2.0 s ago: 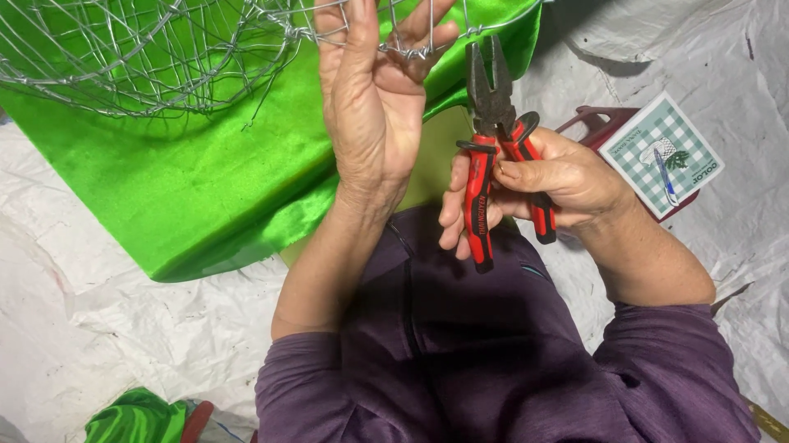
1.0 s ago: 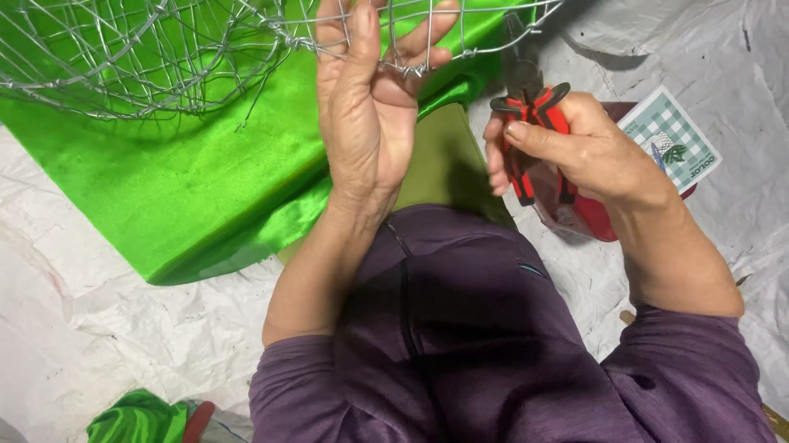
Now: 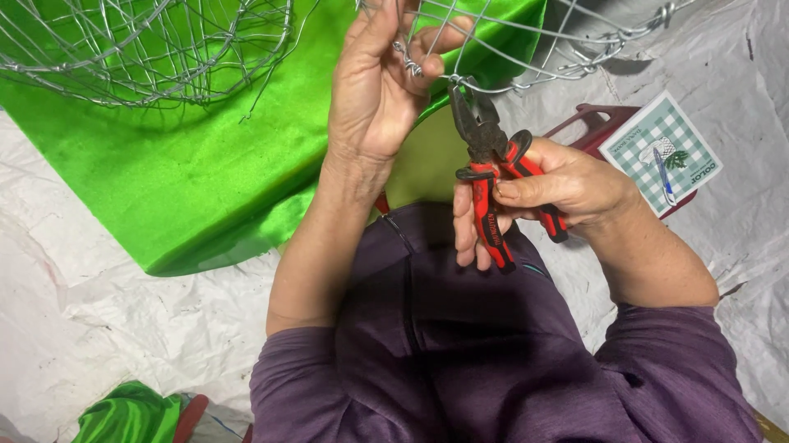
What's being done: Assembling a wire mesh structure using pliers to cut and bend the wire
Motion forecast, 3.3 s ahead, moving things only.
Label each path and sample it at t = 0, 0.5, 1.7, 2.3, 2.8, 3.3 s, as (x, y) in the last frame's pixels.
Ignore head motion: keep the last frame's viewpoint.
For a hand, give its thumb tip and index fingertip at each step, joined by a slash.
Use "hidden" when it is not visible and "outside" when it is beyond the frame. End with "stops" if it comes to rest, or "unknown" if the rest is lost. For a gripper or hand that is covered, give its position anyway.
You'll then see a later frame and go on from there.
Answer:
red and black pliers: (492, 153) (502, 151) (501, 124) (525, 89) (518, 81) (513, 61)
wire mesh panel: (505, 34) (542, 45) (464, 20) (452, 26) (441, 25) (427, 21)
left hand: (395, 4)/(408, 3) (409, 4)/(413, 6) outside outside/(374, 4) outside/(380, 0) outside/(366, 1)
right hand: (500, 195)/(460, 212) (498, 196)/(492, 214) (496, 153)/(478, 146) (527, 117)/(539, 88) (516, 108)/(543, 93) (515, 75)/(538, 59)

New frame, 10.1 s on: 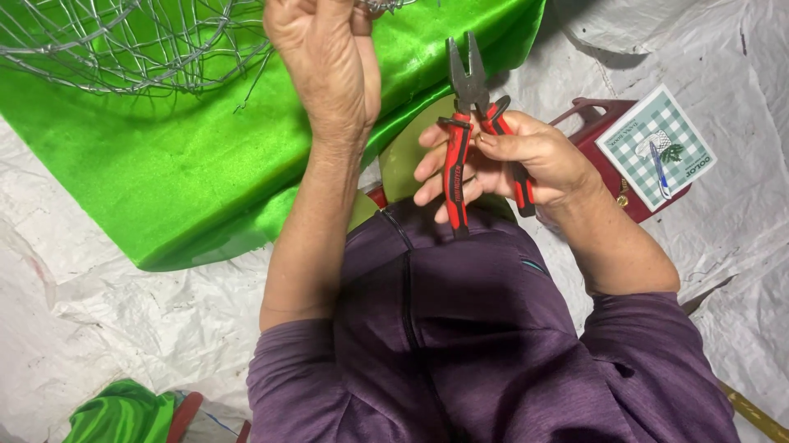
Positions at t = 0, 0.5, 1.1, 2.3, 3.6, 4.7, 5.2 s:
red and black pliers: (475, 108) (447, 95) (437, 86) (454, 67) (445, 55) (453, 72) (433, 34)
wire mesh panel: (385, 4) (349, 20) (339, 33) (357, 5) (323, 10) outside outside
left hand: outside/(329, 16) (375, 0)/outside (394, 13)/(392, 4) outside/(378, 11) outside/(379, 2) outside outside
right hand: (477, 144)/(426, 143) (429, 122)/(414, 106) (414, 106)/(409, 100) (426, 73)/(428, 83) (419, 82)/(410, 56) (429, 107)/(424, 76) (404, 62)/(400, 20)

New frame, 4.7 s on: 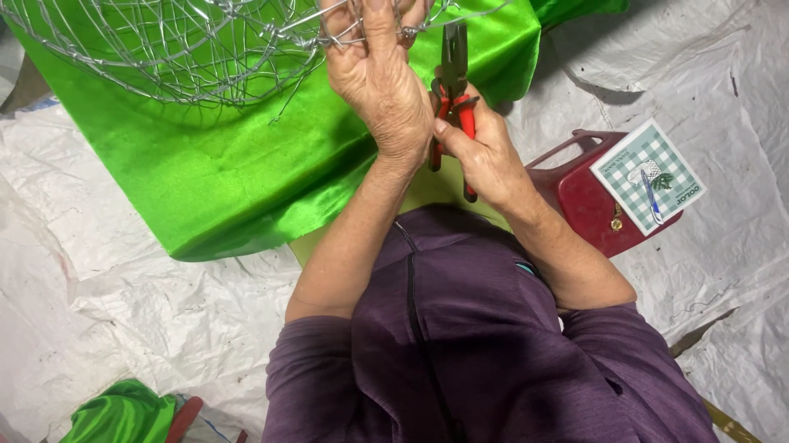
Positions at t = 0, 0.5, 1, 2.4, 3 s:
red and black pliers: (454, 94) (439, 63) (420, 39) (410, 40) (508, 35)
wire mesh panel: (351, 17) outside outside outside outside
right hand: (433, 120)/(430, 96) (414, 83)/(412, 52) (392, 58)/(392, 21) (385, 67)/(381, 40) (478, 40)/(479, 24)

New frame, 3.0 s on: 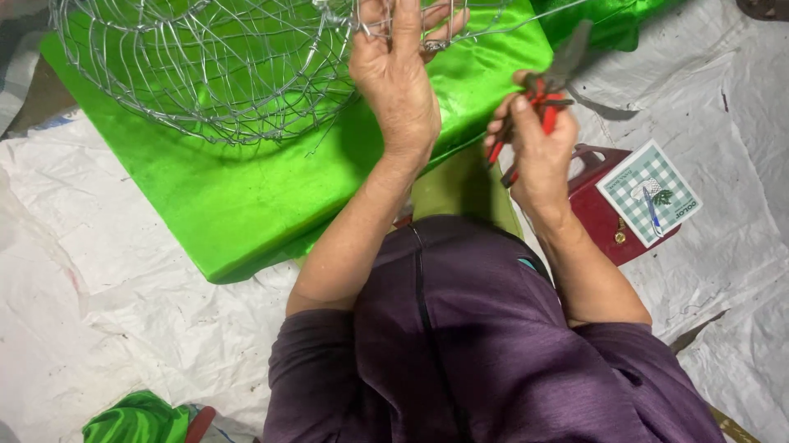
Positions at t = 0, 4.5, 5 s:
red and black pliers: (542, 94) (655, 42) (678, 33)
wire mesh panel: (413, 15) (512, 75) (556, 86)
left hand: outside (413, 65)/(433, 80) (496, 87)/(498, 93)
right hand: (516, 98)/(514, 81) (680, 51)/(694, 64) unknown

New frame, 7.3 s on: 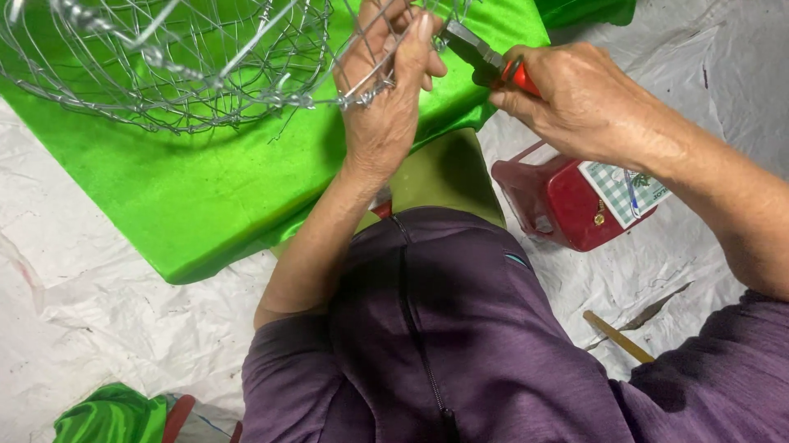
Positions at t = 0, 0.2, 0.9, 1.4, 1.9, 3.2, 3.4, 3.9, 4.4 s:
red and black pliers: (502, 69) (495, 87) (503, 79) (500, 75) (496, 74) (500, 129) (494, 113) (507, 109) (507, 122)
wire mesh panel: (320, 43) (330, 34) (334, 43) (353, 50) (334, 37) (378, 53) (395, 49) (376, 22) (426, 15)
left hand: (422, 21)/(425, 0) (409, 12)/(414, 9) (416, 19)/(421, 19) (421, 35)/(410, 4) (391, 13)/(406, 32) (416, 66)/(422, 39) (429, 63)/(431, 35) (384, 7)/(389, 9) outside/(436, 3)
right hand: (492, 102)/(519, 101) (488, 112)/(491, 115) (497, 111)/(518, 104) (493, 105)/(532, 101) (489, 102)/(512, 111) (482, 158)/(509, 186) (485, 140)/(519, 142) (483, 122)/(479, 119) (487, 149)/(469, 147)

